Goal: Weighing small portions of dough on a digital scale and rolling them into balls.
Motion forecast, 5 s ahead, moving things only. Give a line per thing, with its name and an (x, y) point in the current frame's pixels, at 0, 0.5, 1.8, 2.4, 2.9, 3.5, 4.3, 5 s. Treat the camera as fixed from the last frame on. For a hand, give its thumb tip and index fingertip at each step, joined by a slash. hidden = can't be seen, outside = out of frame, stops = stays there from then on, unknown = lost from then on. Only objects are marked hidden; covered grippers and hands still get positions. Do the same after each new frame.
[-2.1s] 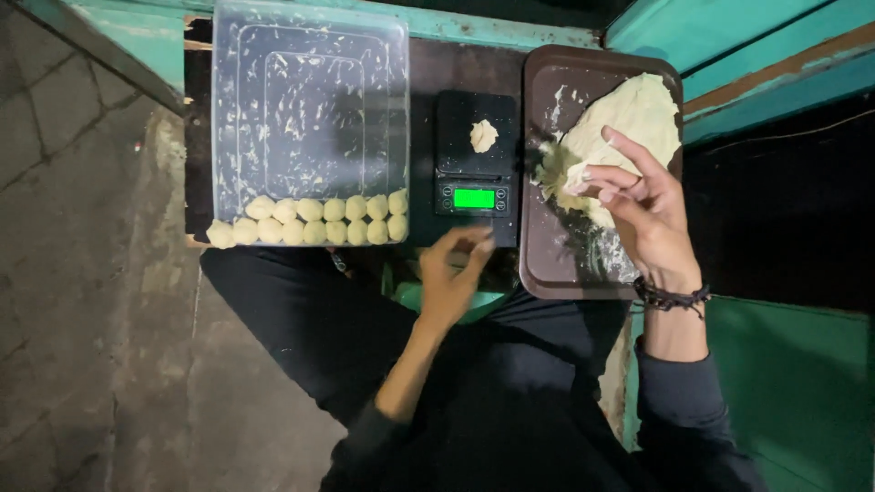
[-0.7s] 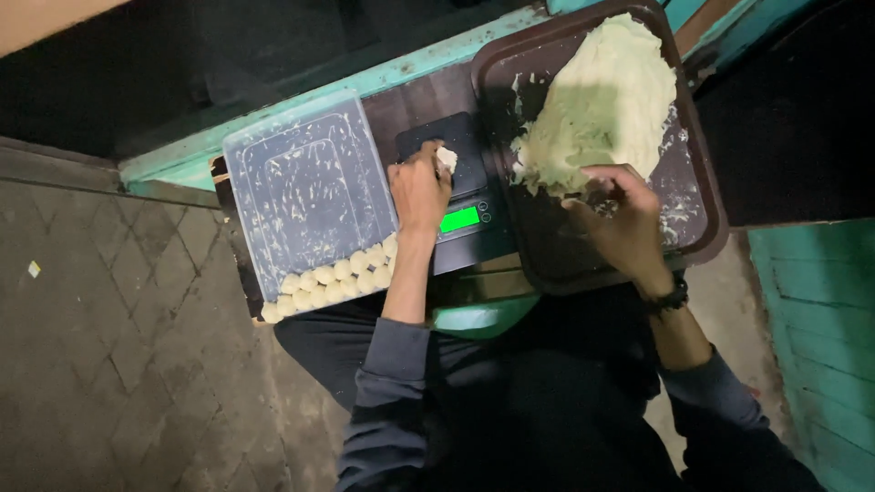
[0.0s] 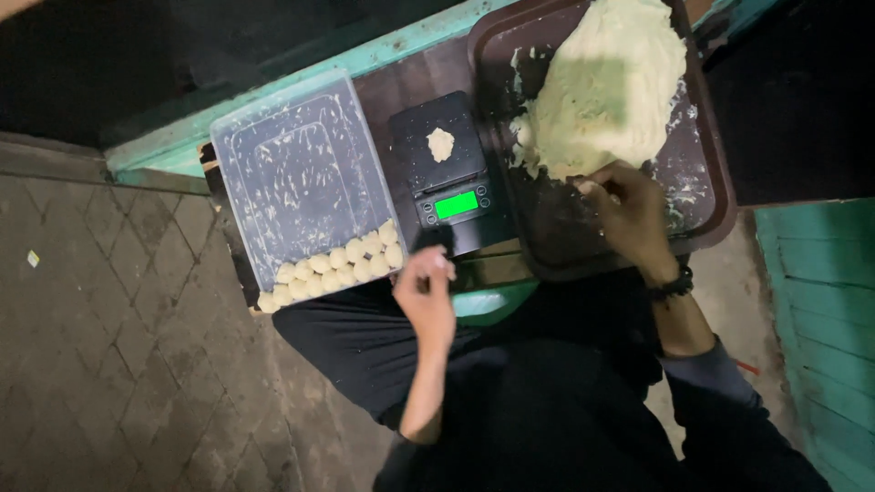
left hand: (438, 256)/(446, 263) (446, 273)/(454, 270) (475, 241)/(471, 226) (487, 218)/(486, 211) (442, 164)/(442, 165) (470, 157)/(453, 130) (529, 221)/(486, 185) (466, 213)/(448, 190)
right hand: (582, 185)/(586, 189) (564, 191)/(560, 191) (527, 213)/(528, 211) (504, 215)/(492, 225) (541, 190)/(522, 191) (592, 185)/(569, 191) (584, 175)/(526, 165) (587, 188)/(506, 167)

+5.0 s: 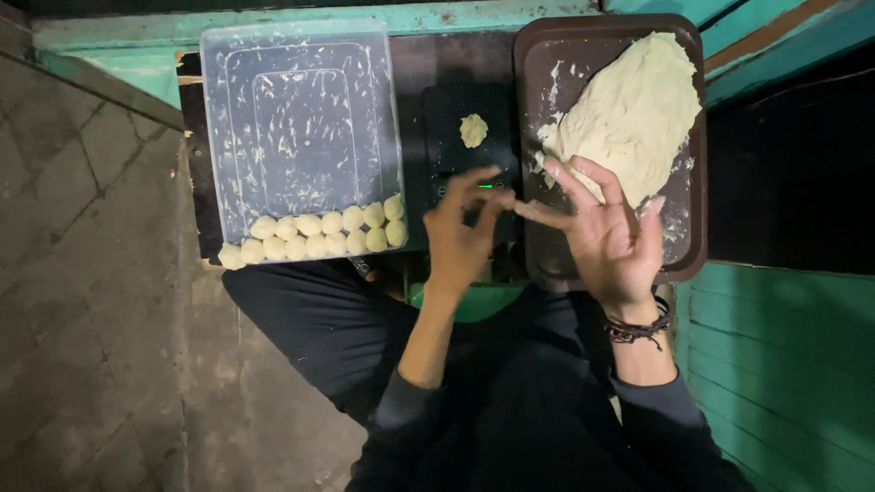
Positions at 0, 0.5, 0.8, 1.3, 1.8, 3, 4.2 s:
left hand: (504, 200)/(498, 171) (473, 134)/(459, 116) (474, 122)/(468, 108) (485, 129)/(459, 107) (475, 130)/(466, 102) (503, 205)/(501, 186) (592, 238)/(596, 233)
right hand: (665, 200)/(578, 161) (692, 196)/(612, 167) (709, 205)/(633, 177) (730, 211)/(648, 186) (731, 218)/(651, 190) (622, 185)/(572, 183) (568, 233)/(567, 230)

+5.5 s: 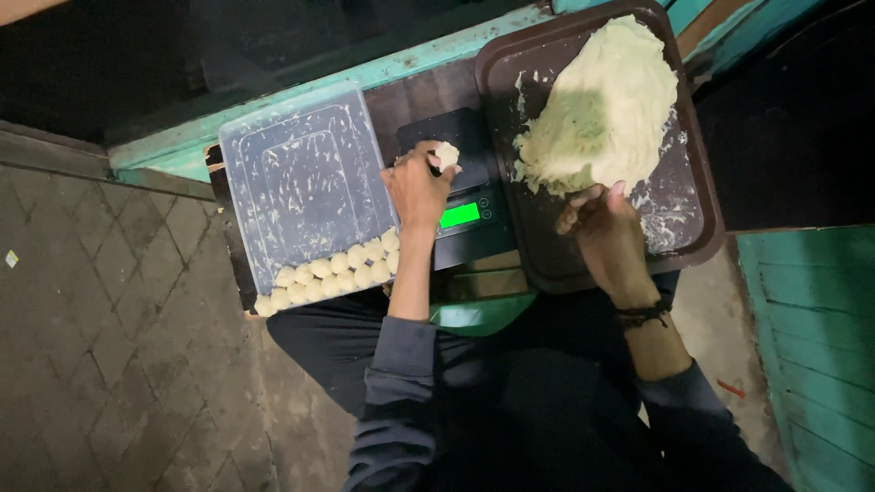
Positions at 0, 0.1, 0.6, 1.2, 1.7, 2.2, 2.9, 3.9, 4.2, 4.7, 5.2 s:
small piece of pale dough: (446, 156) (446, 156) (446, 156) (443, 156) (441, 156) (403, 261) (438, 255) (447, 284) (441, 278) stops
left hand: (454, 173)/(441, 150) (454, 174)/(438, 151) (403, 168)/(391, 160) (320, 259)/(336, 240) (319, 267)/(353, 238) (342, 234)/(394, 192) (413, 226)/(417, 213) (379, 261)/(423, 197) (377, 261)/(432, 198) (427, 222)/(472, 192) (375, 269)/(414, 219)
right hand: (636, 183)/(591, 202) (636, 182)/(588, 203) (560, 188)/(545, 200) (427, 184)/(418, 156) (437, 157)/(426, 151) (401, 293)/(361, 243) (415, 304)/(398, 207) (412, 315)/(383, 205) (418, 313)/(405, 204) (403, 374)/(388, 246) (421, 303)/(424, 224)

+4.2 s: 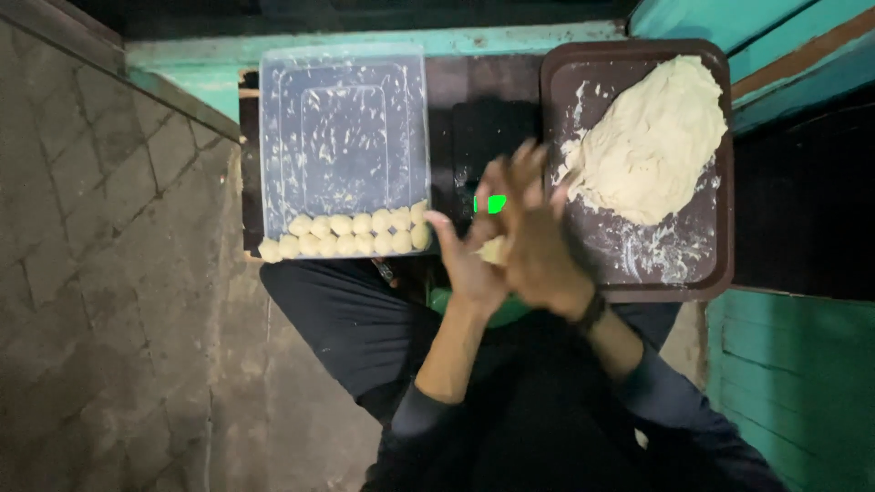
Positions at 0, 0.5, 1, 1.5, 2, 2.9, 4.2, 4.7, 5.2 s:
small piece of pale dough: (492, 250) (491, 251) (489, 252) (502, 204) (514, 156) (494, 140) stops
left hand: (426, 221)/(490, 171) (481, 194)/(529, 175) (417, 230)/(469, 188) (426, 230)/(455, 195) (361, 223)/(404, 190) (408, 240)/(408, 232) (428, 243)/(420, 235) stops
right hand: (485, 275)/(485, 164) (458, 333)/(458, 203) (466, 272)/(487, 193) (465, 317)/(459, 222) (499, 165)/(507, 118) (614, 84)/(605, 77) (617, 89)/(624, 92) (611, 101)/(607, 90) (601, 95)/(594, 95)

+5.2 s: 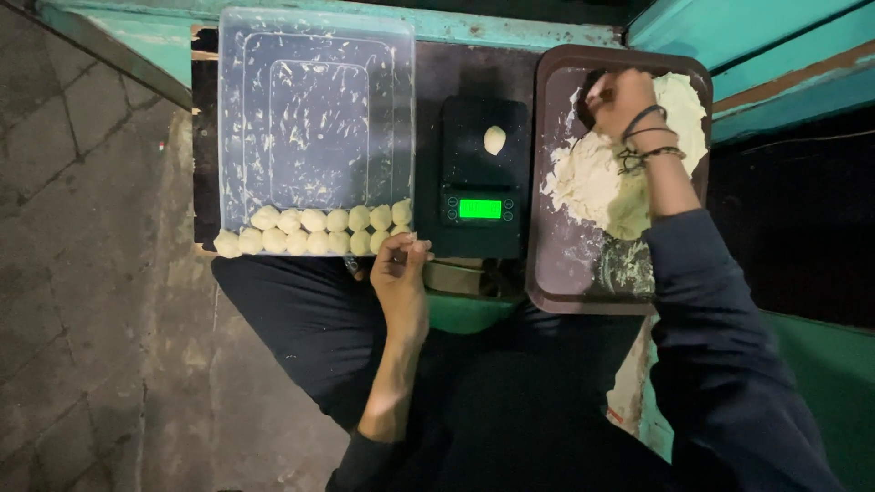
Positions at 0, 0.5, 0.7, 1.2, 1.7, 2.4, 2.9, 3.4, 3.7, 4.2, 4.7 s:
left hand: (422, 245)/(416, 238) (427, 244)/(423, 240) (421, 244)/(418, 241) (415, 243)/(416, 241) (427, 223)/(443, 218) (493, 170)/(479, 180) (485, 134)/(502, 137) (503, 130)/(497, 135) (497, 134)/(493, 135) (488, 138)/(495, 140) (502, 141)/(495, 142)
right hand: (600, 101)/(592, 100) (502, 136)/(500, 133) (498, 146)/(497, 140) (527, 110)/(521, 120) (558, 139)/(541, 137) (596, 216)/(593, 213) (609, 235)/(603, 231) (612, 238)/(604, 233) (612, 240)/(603, 236) stops

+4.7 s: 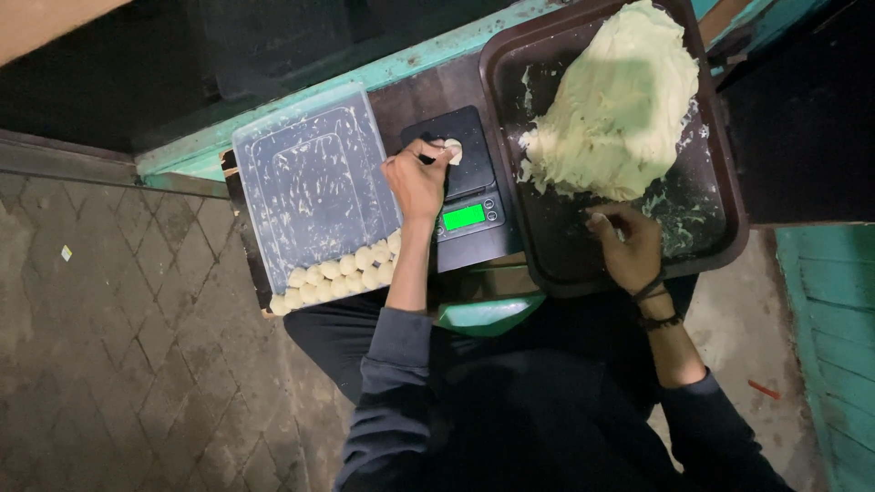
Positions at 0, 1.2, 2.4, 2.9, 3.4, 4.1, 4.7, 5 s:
left hand: (455, 151)/(446, 155) (444, 148)/(448, 151) (440, 138)/(449, 148) (453, 153)/(446, 151) (450, 138)/(451, 150) (449, 139)/(446, 148) (444, 131)/(451, 144) (423, 138)/(431, 132)

